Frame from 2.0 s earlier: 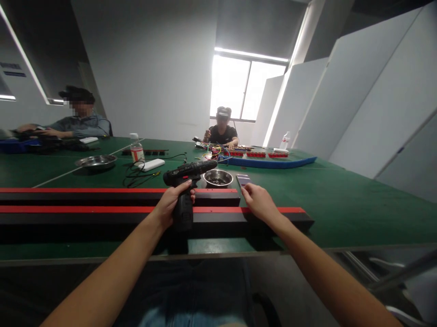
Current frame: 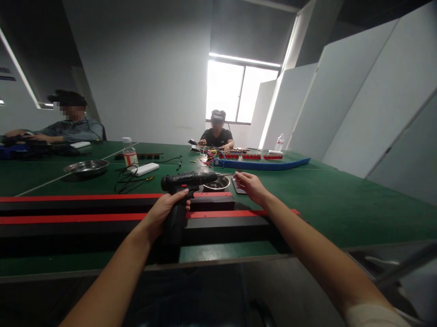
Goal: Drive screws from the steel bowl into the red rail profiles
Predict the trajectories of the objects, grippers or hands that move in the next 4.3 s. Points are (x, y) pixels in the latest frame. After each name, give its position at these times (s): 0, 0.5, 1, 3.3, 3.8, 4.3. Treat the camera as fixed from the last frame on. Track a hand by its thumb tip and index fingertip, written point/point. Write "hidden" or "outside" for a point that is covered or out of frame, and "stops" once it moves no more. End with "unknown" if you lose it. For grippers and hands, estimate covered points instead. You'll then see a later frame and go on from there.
black cordless drill: (183, 187) (184, 189) (185, 190) (198, 157) (201, 157) (147, 190)
red and black rail profile: (126, 228) (126, 228) (126, 228) (126, 228) (126, 228) (140, 227)
left hand: (190, 193)/(190, 199) (190, 196)/(191, 200) (191, 196)/(192, 202) (202, 168)/(186, 156) (204, 164)/(190, 156) (146, 217)/(148, 200)
right hand: (236, 174)/(235, 178) (241, 177)/(242, 185) (240, 177)/(241, 185) (226, 198)/(228, 201) (226, 198)/(230, 202) (279, 206)/(278, 209)

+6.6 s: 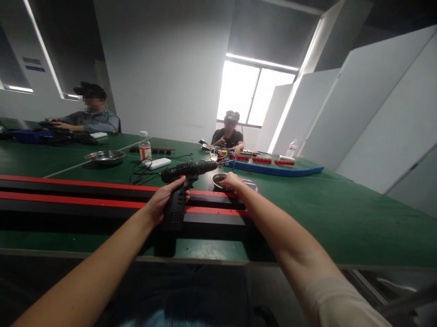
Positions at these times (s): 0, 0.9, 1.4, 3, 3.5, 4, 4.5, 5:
black cordless drill: (182, 177) (193, 188) (193, 189) (224, 155) (220, 155) (180, 173) (194, 180) (190, 181)
red and black rail profile: (123, 214) (123, 214) (123, 214) (123, 214) (123, 214) (147, 216) (124, 213) (124, 215)
left hand: (186, 179)/(189, 188) (196, 197)/(194, 202) (197, 198)/(194, 202) (230, 165)/(209, 154) (224, 168)/(210, 154) (172, 186)/(180, 170) (205, 190)/(198, 200) (199, 187)/(197, 195)

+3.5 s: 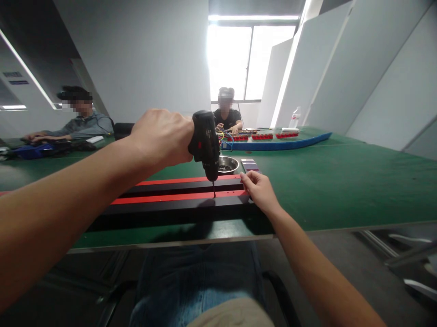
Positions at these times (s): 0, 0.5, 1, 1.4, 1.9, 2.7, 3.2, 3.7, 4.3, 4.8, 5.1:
black cordless drill: (203, 138) (163, 164) (182, 169) (180, 171) (173, 171) (174, 173) stops
red and black rail profile: (150, 208) (146, 210) (123, 210) stops
left hand: (208, 152)/(193, 139) (156, 178)/(163, 162) (194, 177)/(190, 188) (190, 175)/(190, 184) (181, 176)/(185, 182) (183, 178)/(186, 187) stops
right hand: (242, 173)/(246, 185) (263, 174)/(260, 181) (257, 178)/(255, 185) (243, 177)/(240, 188) (230, 159)/(231, 167) (223, 173)/(213, 170) (222, 173)/(219, 172) (218, 165)/(220, 166) (231, 160)/(231, 159) (236, 160)/(235, 158) (236, 159)/(235, 160)

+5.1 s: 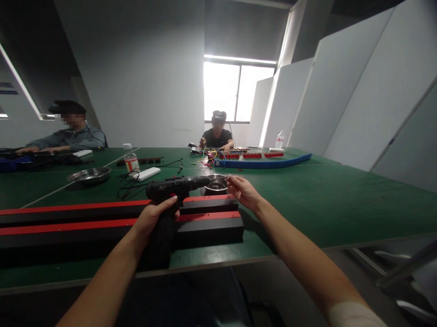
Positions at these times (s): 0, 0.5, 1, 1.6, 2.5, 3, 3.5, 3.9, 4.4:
black cordless drill: (171, 192) (171, 192) (171, 192) (171, 192) (208, 171) (221, 166) (233, 161) (230, 161) (195, 174)
left hand: (178, 199)/(178, 209) (179, 199)/(179, 208) (179, 199)/(180, 207) (181, 199)/(179, 209) (205, 177)/(204, 173) unknown

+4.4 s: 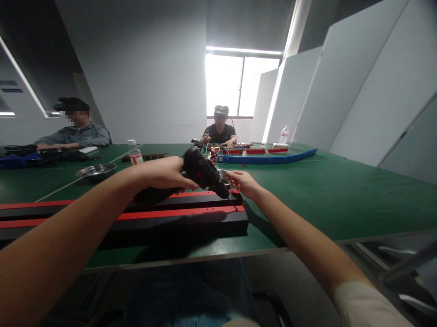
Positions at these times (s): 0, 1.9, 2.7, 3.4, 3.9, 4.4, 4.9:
black cordless drill: (199, 169) (159, 187) (178, 182) (177, 185) (179, 185) stops
left hand: (195, 167)/(193, 165) (164, 196)/(167, 199) (183, 190)/(183, 195) (181, 193)/(182, 197) (183, 195)/(183, 199) stops
right hand: (226, 173)/(225, 177) (218, 185)/(215, 183) (228, 177)/(229, 181) (232, 177)/(234, 180) stops

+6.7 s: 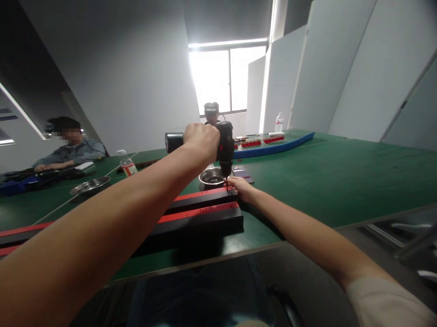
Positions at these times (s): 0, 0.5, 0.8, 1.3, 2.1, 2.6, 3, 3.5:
black cordless drill: (224, 144) (226, 143) (220, 144) (171, 182) (156, 192) (162, 192) stops
left hand: (214, 154)/(211, 142) (217, 150)/(212, 143) (211, 158)/(209, 147) (182, 195)/(179, 195) (164, 199)/(167, 205) (168, 199)/(171, 203) stops
right hand: (222, 180)/(224, 181) (222, 180)/(223, 181) (223, 180)/(224, 183) (222, 180)/(224, 183) (213, 184)/(211, 179) (214, 181)/(205, 177) (216, 181)/(207, 177) (213, 178)/(212, 177)

